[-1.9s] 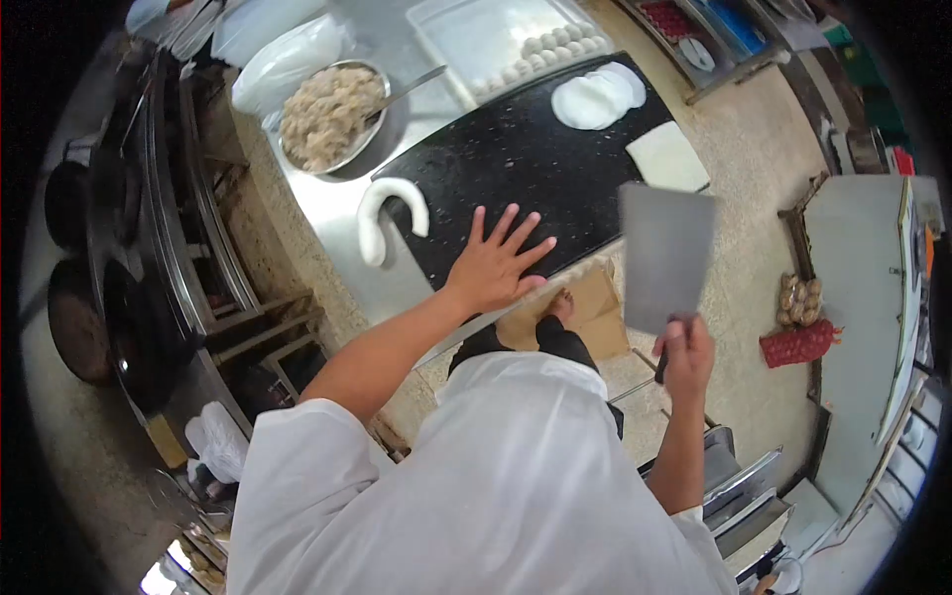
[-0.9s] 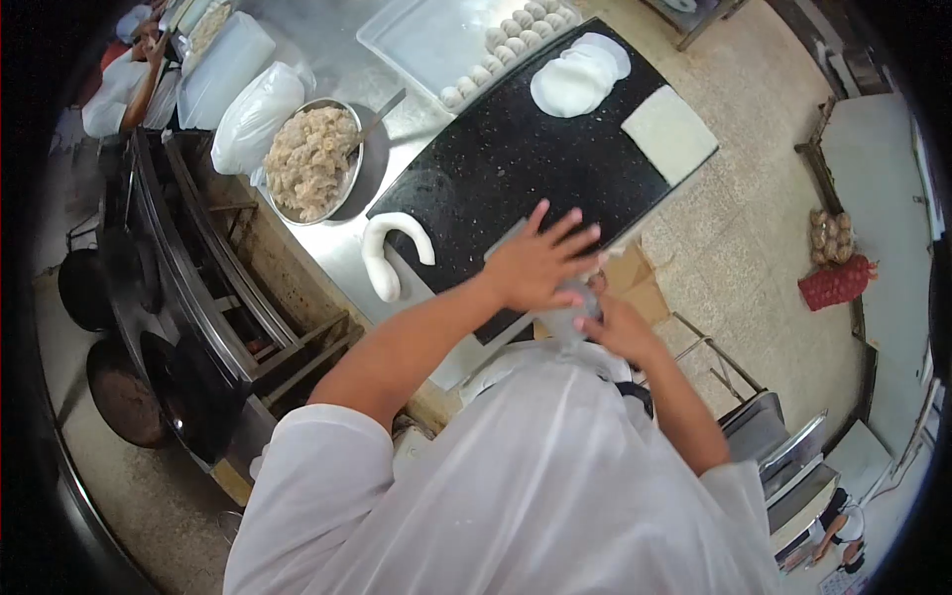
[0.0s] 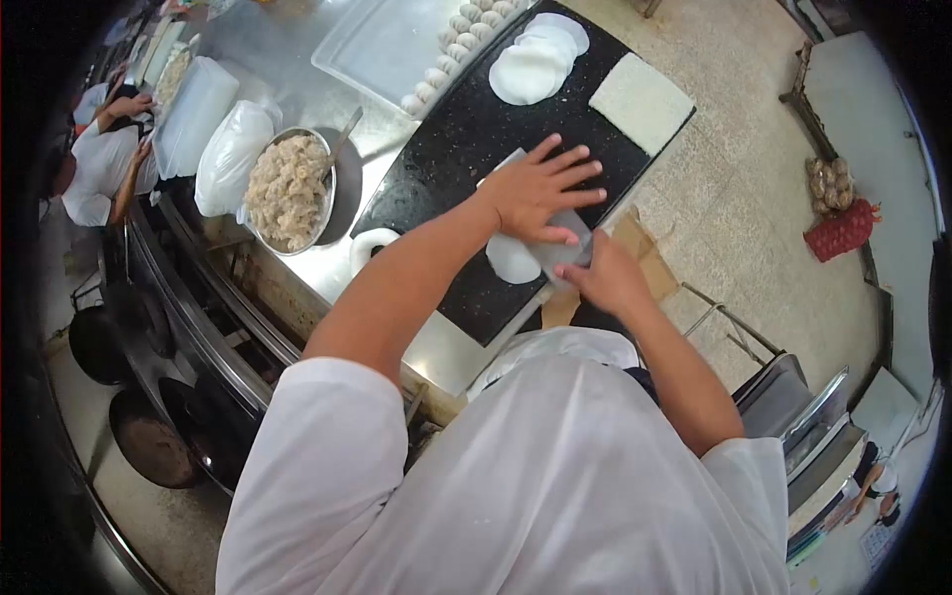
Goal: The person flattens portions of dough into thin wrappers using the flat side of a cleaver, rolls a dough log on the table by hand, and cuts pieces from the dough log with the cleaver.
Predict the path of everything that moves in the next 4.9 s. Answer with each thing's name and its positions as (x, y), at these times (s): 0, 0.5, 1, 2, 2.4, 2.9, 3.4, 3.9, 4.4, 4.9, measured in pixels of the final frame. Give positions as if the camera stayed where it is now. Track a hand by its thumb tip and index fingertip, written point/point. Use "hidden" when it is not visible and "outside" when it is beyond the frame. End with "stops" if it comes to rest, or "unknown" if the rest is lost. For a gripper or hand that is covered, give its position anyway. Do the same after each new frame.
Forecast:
steel cleaver with black handle: (553, 238) (559, 242) (568, 237) (596, 267) (543, 276) (672, 140) (534, 227) (480, 299) (701, 134) (547, 287)
white dough piece / round wrapper: (512, 259) (512, 259) (512, 259) (524, 243) (510, 266) (513, 85) stops
left hand: (571, 242)/(601, 195) (582, 234)/(608, 188) (597, 231)/(619, 180) (531, 232)/(520, 215) (506, 238)/(503, 219) (496, 127)/(465, 101) (415, 268)/(398, 269) (406, 298)/(405, 302) (581, 258)/(585, 206) (575, 273)/(590, 221)
right hand: (563, 269)/(597, 216) (571, 273)/(596, 243) (580, 274)/(605, 239) (619, 322)/(633, 302) (573, 293)/(579, 268) (692, 195)/(690, 191) (579, 272)/(582, 268) (540, 320)/(545, 312) (696, 178)/(680, 182) (568, 295)/(576, 279)

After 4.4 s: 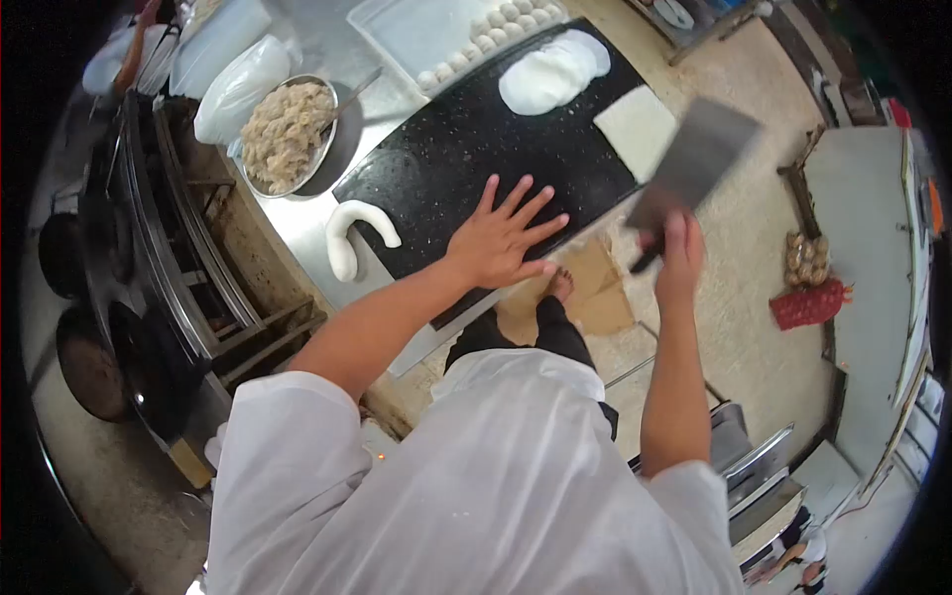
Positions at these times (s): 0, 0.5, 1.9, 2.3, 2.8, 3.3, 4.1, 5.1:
steel cleaver with black handle: (692, 171) (510, 286) (537, 290) (528, 279) (530, 279) (570, 239) (519, 276) (443, 237)
white dough piece / round wrapper: hidden hidden (495, 233) (495, 233) (495, 233) (495, 233) (499, 228) (512, 91)
left hand: (550, 263)/(565, 215) (541, 275)/(566, 230) (555, 296)/(583, 263) (552, 266)/(579, 227) (555, 272)/(583, 228) (598, 192)/(593, 142) (498, 203)/(495, 181) (385, 237)/(370, 229)
right hand: (678, 209)/(661, 211) (530, 297)/(539, 285) (534, 325)/(562, 290) (539, 306)/(565, 270) (539, 308)/(562, 275) (561, 287)/(594, 268) (547, 298)/(557, 276) (498, 277)/(503, 269)

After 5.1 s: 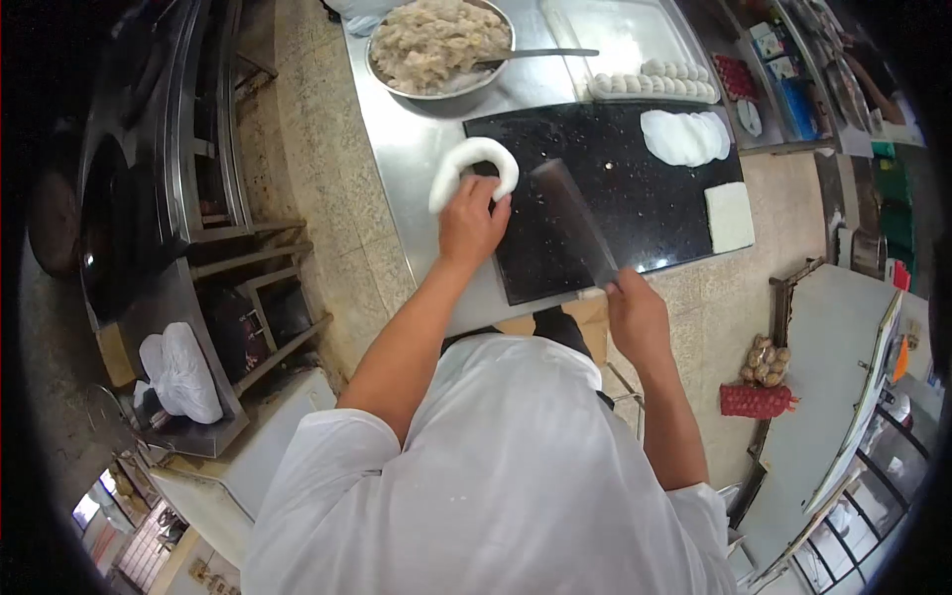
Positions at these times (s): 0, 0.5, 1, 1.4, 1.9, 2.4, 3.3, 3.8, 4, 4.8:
steel cleaver with black handle: (574, 223) (577, 277) (731, 231) (579, 293) (579, 297) (597, 288) (597, 305) (595, 297) (635, 268) (623, 220)
white dough piece / round wrapper: hidden (483, 228) hidden hidden hidden hidden (634, 241) (634, 241) (634, 241) (608, 239)
left hand: (507, 195)/(497, 180) (495, 226)/(489, 211) (634, 272)/(653, 239) (611, 295)/(643, 265) (603, 317)/(635, 297) (614, 308)/(644, 287) (615, 311)/(647, 287) (605, 302)/(643, 277) (653, 272)/(689, 252) (609, 228)/(612, 209)
right hand: (613, 280)/(617, 275) (613, 326)/(616, 316) (716, 259)/(706, 265) (592, 312)/(590, 307) (576, 324)/(595, 316) (596, 303)/(627, 288) (586, 333)/(607, 307) (584, 322)/(610, 292) (628, 295)/(650, 287) (624, 278)/(638, 273)

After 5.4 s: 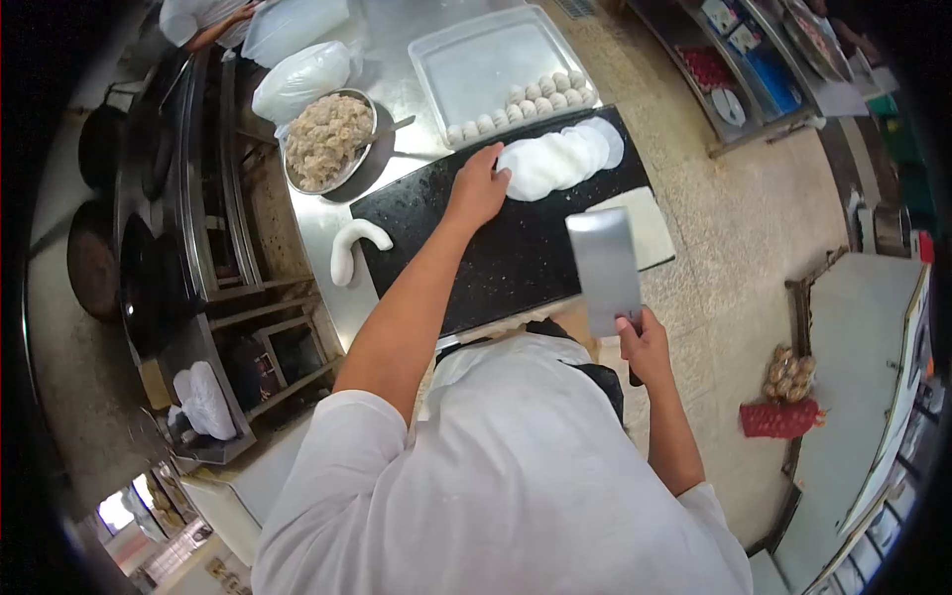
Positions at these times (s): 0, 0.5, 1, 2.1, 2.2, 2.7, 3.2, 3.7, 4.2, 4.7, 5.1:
steel cleaver with black handle: (605, 272) (634, 214) stops
long white dough log: (350, 234) (350, 234) (352, 230) (446, 266) (444, 261) (440, 269) (446, 302) (429, 277) (442, 251) (446, 270) (456, 311)
left hand: (505, 165)/(501, 144) (464, 279)/(460, 260) (355, 256)/(328, 236) (446, 236)/(432, 199) (445, 210)/(430, 174) (432, 231)/(400, 203) (447, 329)/(424, 295) (425, 280)/(415, 241) (416, 206)/(392, 172) (410, 247)/(381, 214) (428, 330)/(412, 300)
right hand: (614, 319)/(620, 318) (630, 251)/(627, 262) (417, 258)/(420, 228) (447, 260)/(459, 226) (447, 241)/(457, 204) (430, 252)/(434, 208) (446, 340)/(443, 300) (400, 274)/(402, 233) (430, 213)/(440, 174) (448, 254)/(456, 213) (473, 323)/(477, 289)

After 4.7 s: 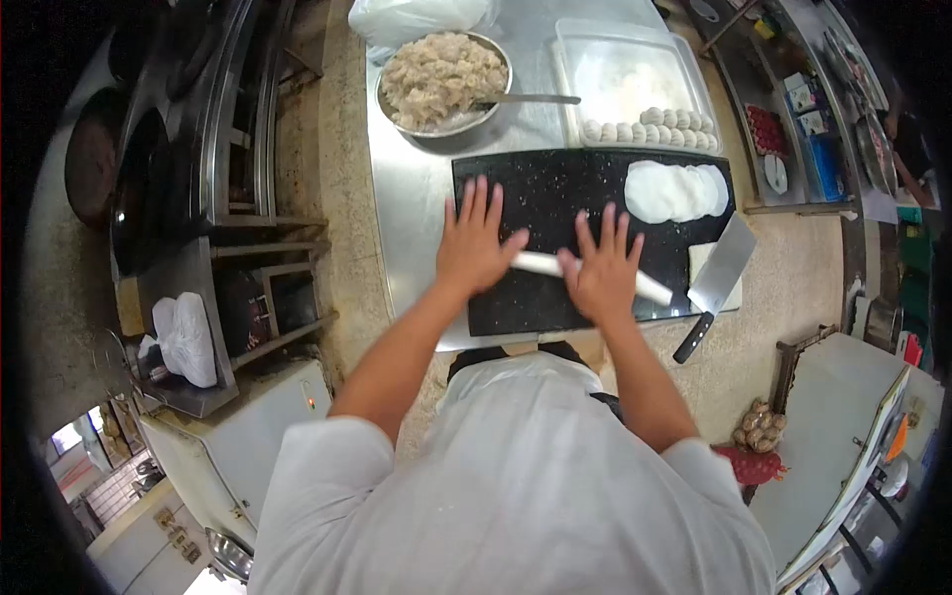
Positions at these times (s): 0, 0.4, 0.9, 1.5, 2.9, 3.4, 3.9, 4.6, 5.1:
long white dough log: (556, 266) (553, 307) (508, 272) (509, 272) (509, 279) (473, 307) (494, 269) (492, 265) (500, 219)
left hand: (522, 230)/(495, 183) (513, 322)/(501, 286) (434, 254)/(423, 251) (550, 284)/(539, 239) (438, 284)/(433, 264) (354, 308)/(344, 304) (409, 216)/(398, 210) (551, 319)/(552, 272) (581, 265)/(592, 234)
right hand: (564, 251)/(584, 212) (563, 325)/(580, 293) (510, 254)/(526, 216) (546, 302)/(563, 263) (569, 302)/(576, 262) (548, 343)/(549, 303) (540, 300)/(577, 257) (553, 321)/(579, 283) (698, 314)/(697, 318)

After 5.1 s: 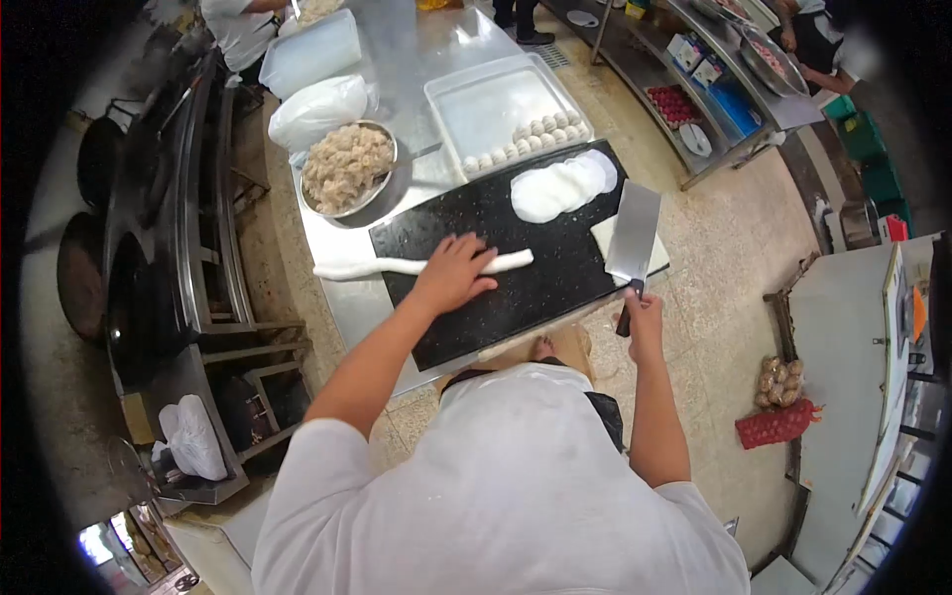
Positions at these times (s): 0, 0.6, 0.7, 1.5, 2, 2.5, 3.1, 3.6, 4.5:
steel cleaver with black handle: (634, 234) (707, 237) (732, 277) (407, 303) (467, 350) (642, 258) (487, 345) (497, 331) (510, 338)
long white dough log: (422, 268) (344, 243) (358, 238) (388, 225) stops
white dough piece / round wrapper: hidden hidden hidden (401, 289) hidden hidden (463, 330) stops
left hand: (491, 280)/(493, 251) (365, 241)/(366, 229) (408, 244)/(417, 208) (400, 292)/(394, 279) (393, 311)/(387, 305) (522, 330)/(535, 291) (519, 326)/(545, 292) (509, 332)/(544, 306) (526, 337)/(555, 312)
right hand: (628, 286)/(634, 292) (683, 287)/(664, 295) (699, 305)/(674, 302) (448, 364)/(455, 351) (503, 393)/(510, 390) (630, 293)/(620, 299) (508, 346)/(517, 343) (503, 355)/(525, 348) (508, 370)/(540, 353)

